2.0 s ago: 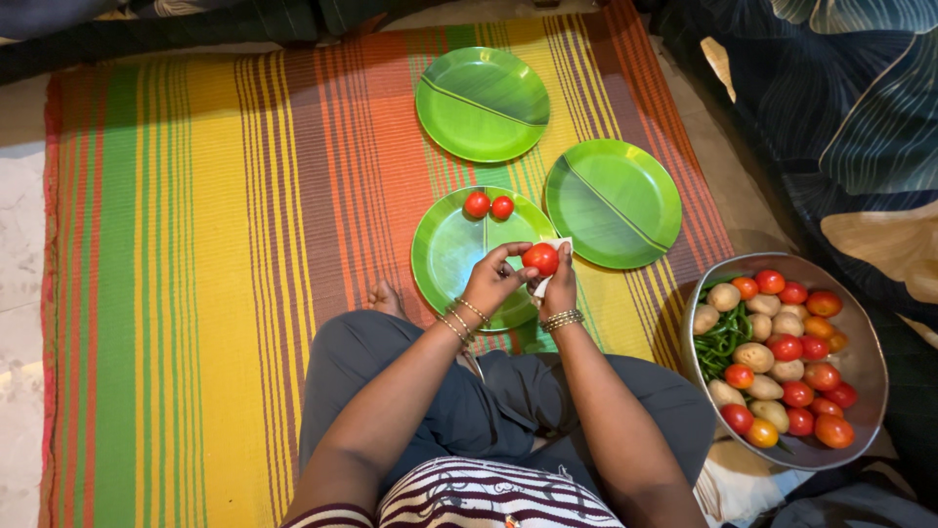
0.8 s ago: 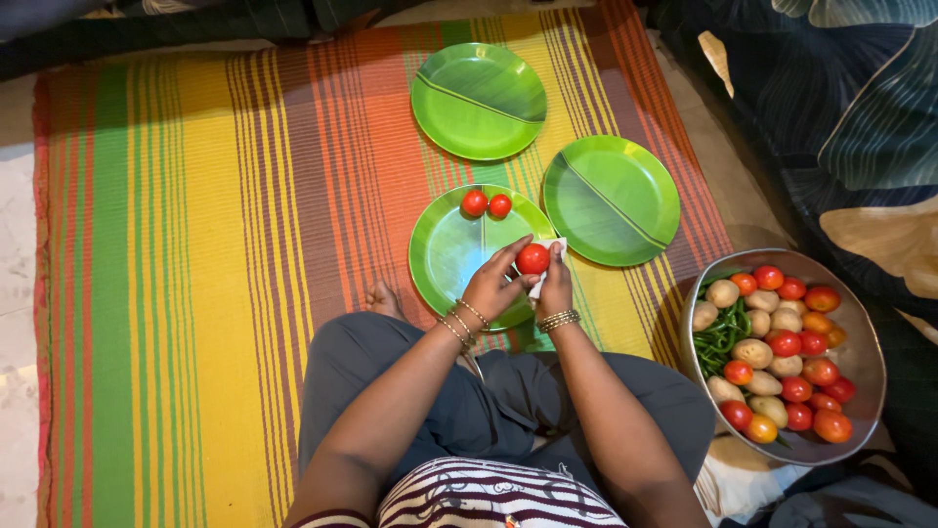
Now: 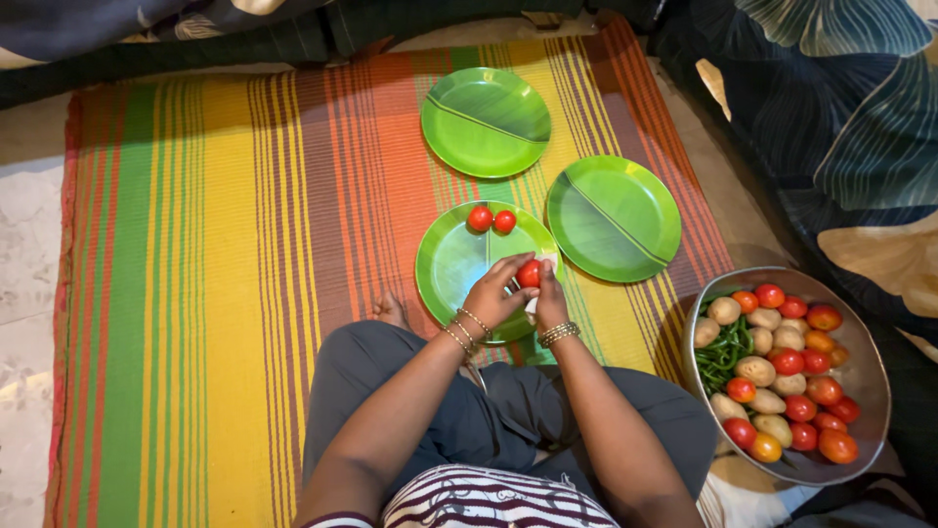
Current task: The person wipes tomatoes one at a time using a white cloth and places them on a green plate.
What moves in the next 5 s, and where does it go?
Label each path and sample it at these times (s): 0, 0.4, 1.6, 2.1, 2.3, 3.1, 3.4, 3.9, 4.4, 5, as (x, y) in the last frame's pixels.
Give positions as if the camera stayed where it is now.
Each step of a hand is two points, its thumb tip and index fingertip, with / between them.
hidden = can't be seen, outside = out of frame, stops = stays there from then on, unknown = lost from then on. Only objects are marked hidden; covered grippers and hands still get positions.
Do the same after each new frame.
red tomato: (529, 273) (505, 259) (453, 222) (453, 223) (454, 223) (455, 227) (481, 222) stops
white cloth: (544, 267) (537, 273) (530, 277) (528, 277) (526, 279) (524, 278) (526, 273) (509, 273) (481, 253) (468, 260)
red tomato: (800, 408) (800, 408) (800, 408) (800, 408) (800, 408) (800, 408) (800, 408) (800, 408) (800, 408) (834, 383)
left hand: (536, 294)/(531, 255) (514, 276)/(504, 240) (456, 237)/(450, 210) (452, 238)/(447, 209) (453, 245)/(448, 213) (448, 244)/(447, 216) (459, 239)/(454, 217) (513, 278)/(513, 271) (489, 258)/(487, 245) (473, 276)/(474, 252)
right hand: (550, 262)/(525, 267) (548, 258)/(530, 270) (530, 266)/(522, 272) (528, 269)/(521, 273) (527, 268)/(519, 271) (537, 264)/(516, 273) (547, 260)/(522, 256) (532, 260)/(523, 245) (722, 313)/(730, 308) (797, 359)/(809, 340)

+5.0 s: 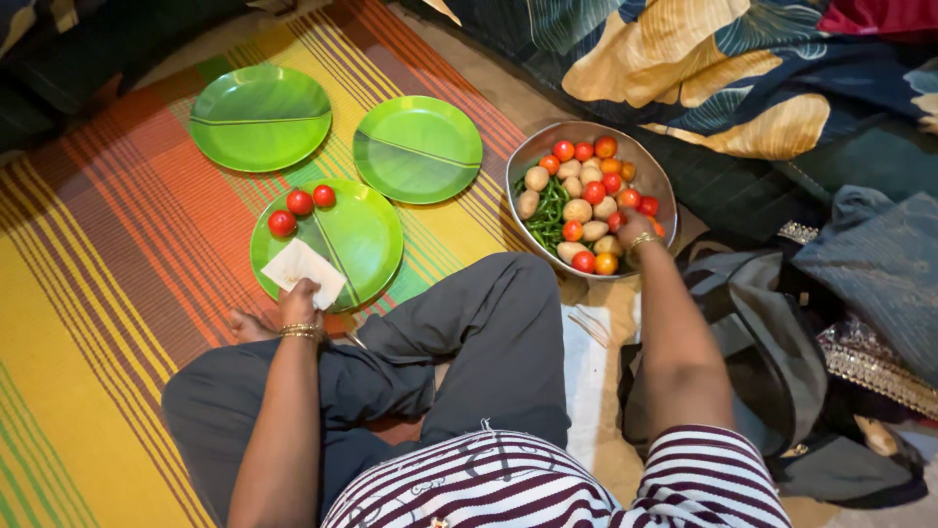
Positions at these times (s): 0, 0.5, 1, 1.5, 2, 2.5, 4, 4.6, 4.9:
white cloth: (303, 271) (314, 277) (383, 270) (286, 290) (323, 279) (348, 292) (332, 290) stops
red tomato: (617, 221) (610, 183) (471, 510) outside (290, 494) (325, 310) (283, 266) (272, 252) (292, 269)
left hand: (315, 283)/(307, 261) (329, 287)/(325, 273) (369, 269)/(382, 249) (296, 293)/(314, 267) (327, 277)/(339, 264) (350, 289)/(362, 280) (342, 294)/(348, 288) stops
right hand: (611, 219)/(613, 201) (586, 178)/(602, 156) (438, 276)/(423, 229) (348, 319)/(304, 286) (361, 298)/(343, 270) (371, 297)/(360, 271) (356, 287)/(338, 268) (347, 294)/(348, 262) (345, 304)/(341, 270)

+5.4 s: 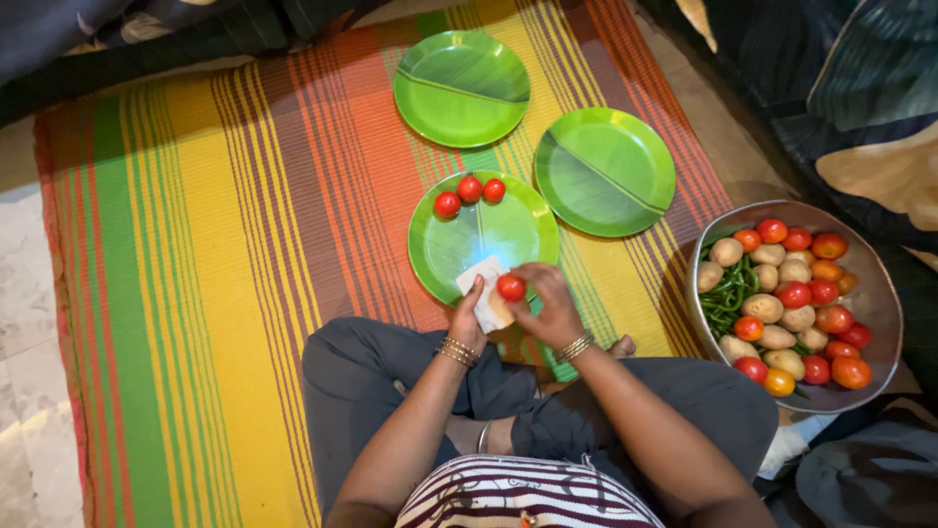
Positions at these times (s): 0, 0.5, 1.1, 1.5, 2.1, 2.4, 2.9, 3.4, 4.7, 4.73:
white cloth: (487, 292) (496, 298) (489, 295) (484, 297) (488, 303) (463, 290) (497, 326) (486, 301) (495, 321) (494, 322)
red tomato: (510, 287) (516, 287) (532, 305) (512, 327) (502, 296) (487, 320) (502, 300) (493, 319) (508, 300) (507, 301)
left hand: (476, 279)/(496, 275) (475, 278)/(505, 272) (472, 279)/(495, 269) (464, 282)/(498, 268) (479, 281)/(504, 272) (456, 284)/(474, 277) (484, 287)/(507, 289) (473, 285)/(496, 287) (490, 287)/(505, 303) (489, 287)/(506, 302)
right hand: (509, 306)/(512, 273) (516, 302)/(522, 272) (507, 308)/(513, 289) (491, 335)/(490, 306) (507, 315)/(501, 278) (491, 340)/(480, 305) (503, 315)/(500, 286) (497, 333)/(492, 300) (504, 314)/(513, 287) (504, 316)/(512, 287)

